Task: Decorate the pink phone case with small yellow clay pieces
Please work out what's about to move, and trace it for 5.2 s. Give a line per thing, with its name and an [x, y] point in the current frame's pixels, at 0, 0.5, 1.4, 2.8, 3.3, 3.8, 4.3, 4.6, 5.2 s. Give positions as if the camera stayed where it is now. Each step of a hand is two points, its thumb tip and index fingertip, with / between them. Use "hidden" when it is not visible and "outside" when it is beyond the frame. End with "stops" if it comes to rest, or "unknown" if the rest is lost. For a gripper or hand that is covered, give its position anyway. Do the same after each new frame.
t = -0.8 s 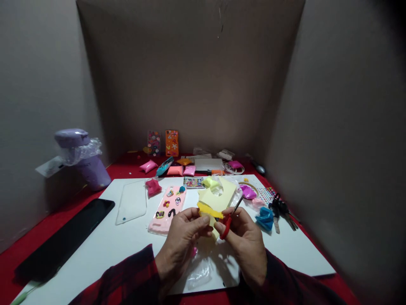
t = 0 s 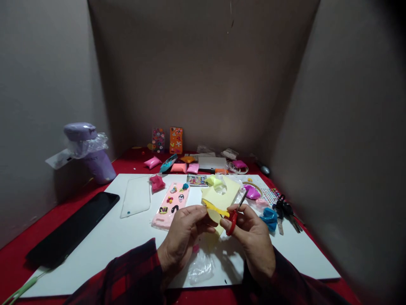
red-handled scissors: [235, 217] [235, 217] [234, 216] [217, 236] [220, 233] stops
large yellow clay sheet: [215, 208] [215, 209] [216, 210] [202, 200] [201, 199] [201, 198] [205, 204] stops
pale yellow paper petal template: [214, 216] [215, 216] [216, 216] [200, 206] [198, 205] [198, 205] [203, 212] stops
left hand: [209, 208]/[218, 212] [210, 208]/[219, 215] [216, 216]/[218, 215] [200, 201]/[200, 204] [198, 199]/[198, 203] [199, 200]/[199, 205] [203, 205]/[203, 209] stops
right hand: [222, 218]/[230, 211] [222, 219]/[229, 212] [222, 219]/[228, 211] [210, 248]/[210, 240] [212, 244]/[214, 242] [211, 243]/[212, 241] [210, 244]/[211, 237] [211, 244]/[210, 236] [210, 242]/[210, 234]

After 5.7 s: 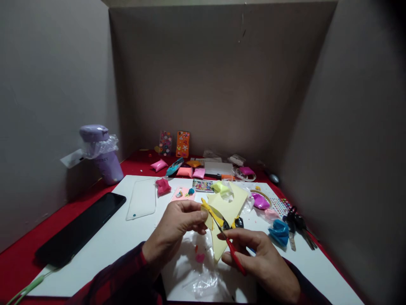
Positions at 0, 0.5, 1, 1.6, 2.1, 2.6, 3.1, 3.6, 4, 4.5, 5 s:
large yellow clay sheet: [213, 213] [214, 212] [215, 215] [215, 215] [215, 217] [216, 218] [216, 220] [217, 221] [217, 221] [217, 221] [217, 225]
pale yellow paper petal template: [209, 221] [209, 222] [210, 224] [209, 224] [209, 225] [210, 227] [210, 230] [210, 230] [210, 230] [210, 230] [210, 234]
left hand: [210, 214]/[209, 216] [209, 215]/[208, 219] [210, 217]/[209, 220] [210, 219]/[209, 220] [210, 219]/[209, 220] [212, 221]/[211, 223] [211, 225]/[211, 227] [211, 226]/[210, 228] [212, 225]/[210, 228] [211, 226]/[210, 229] [209, 230]/[210, 232]
right hand: [221, 254]/[219, 243] [224, 253]/[220, 241] [225, 253]/[220, 239] [227, 252]/[220, 237] [228, 257]/[222, 241] [228, 257]/[223, 238] [227, 253]/[223, 236] [229, 249]/[223, 237] [231, 246]/[223, 233] [229, 251]/[224, 237] [232, 255]/[226, 239]

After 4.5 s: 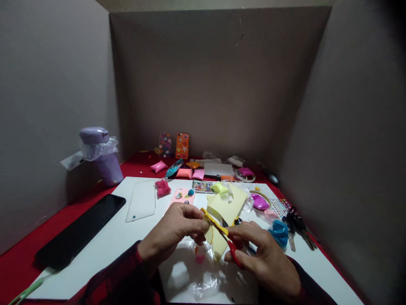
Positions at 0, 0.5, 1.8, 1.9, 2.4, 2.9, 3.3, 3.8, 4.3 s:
red-handled scissors: [229, 242] [230, 245] [230, 245] [230, 245] [229, 247] [230, 246] [230, 246] [235, 231] [243, 219]
large yellow clay sheet: [216, 222] [216, 226] [217, 228] [217, 228] [216, 229] [217, 229] [217, 230] [215, 213] [229, 211]
pale yellow paper petal template: [209, 231] [209, 235] [209, 238] [209, 238] [210, 239] [209, 239] [209, 240] [209, 237] [211, 234]
left hand: [210, 227]/[209, 229] [208, 231]/[209, 233] [210, 237]/[209, 239] [210, 236]/[209, 238] [212, 236]/[210, 240] [211, 239]/[210, 242] [210, 238]/[209, 241] [210, 238]/[211, 239] [213, 230]/[211, 230]
right hand: [228, 252]/[223, 238] [231, 256]/[225, 240] [229, 257]/[228, 249] [229, 257]/[230, 251] [228, 259]/[229, 254] [230, 256]/[226, 245] [232, 256]/[226, 248] [234, 240]/[231, 236] [239, 224]/[237, 215]

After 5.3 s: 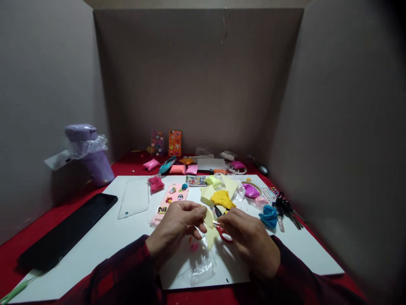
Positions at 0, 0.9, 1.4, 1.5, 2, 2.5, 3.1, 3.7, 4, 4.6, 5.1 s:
small yellow clay petal: hidden [214, 219] [217, 210] [218, 211] [223, 208] [215, 217] [215, 214] [215, 216] [215, 218] [212, 217] [182, 219]
pale yellow paper petal template: [207, 217] [212, 221] [213, 216] [211, 213] [202, 207] [204, 203] hidden hidden hidden [195, 197] [195, 197]
left hand: [209, 207]/[206, 218] [214, 212]/[212, 218] [217, 215]/[211, 219] [214, 211]/[209, 216] [204, 202]/[200, 210] [208, 199]/[209, 201] [208, 201]/[211, 217] [209, 205]/[209, 219] [212, 209]/[211, 216] [193, 189]/[193, 195] [165, 200]/[168, 201]
right hand: [224, 224]/[220, 230] [217, 224]/[220, 231] [220, 220]/[223, 228] [222, 217]/[225, 226] [228, 210]/[229, 218] [219, 220]/[221, 227] [219, 218]/[221, 226] [220, 214]/[221, 226] [220, 217]/[223, 229] [220, 217]/[222, 226] [190, 218]/[192, 225]

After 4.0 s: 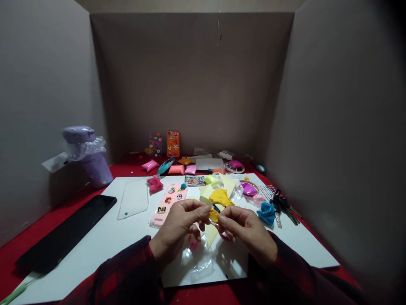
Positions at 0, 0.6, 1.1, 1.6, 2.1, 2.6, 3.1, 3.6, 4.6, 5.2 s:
small yellow clay petal: [214, 216] [211, 215] [181, 218] [170, 217] [167, 215] [166, 214] [174, 219] [178, 220] [188, 201] [189, 198]
left hand: [210, 206]/[209, 213] [191, 188]/[192, 193] [164, 199]/[167, 201] [161, 201]/[166, 202] [166, 210]/[171, 211] [162, 211]/[168, 212] [172, 215]/[175, 214] [177, 216]/[176, 222] [188, 201]/[187, 205] [189, 201]/[187, 199]
right hand: [218, 215]/[221, 226] [218, 215]/[221, 223] [189, 217]/[191, 223] [176, 215]/[178, 221] [174, 210]/[175, 216] [183, 228]/[185, 239] [182, 226]/[183, 220] [185, 219]/[185, 226] [235, 219]/[232, 223] [230, 229]/[219, 221]

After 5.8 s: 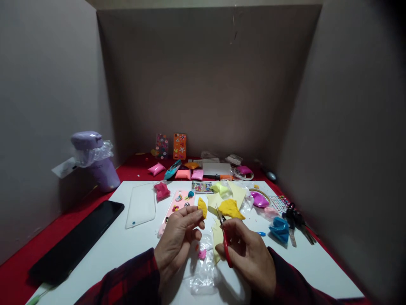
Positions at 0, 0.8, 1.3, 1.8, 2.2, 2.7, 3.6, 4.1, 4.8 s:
red-handled scissors: [225, 237] [219, 247] stops
right hand: [219, 247]/[224, 235] [212, 256]/[217, 247] [214, 257]/[217, 248] [214, 256]/[217, 247] [215, 256]/[216, 247] [217, 257]/[217, 249] [215, 254]/[217, 249] [216, 253]/[217, 249] [213, 254]/[216, 248]

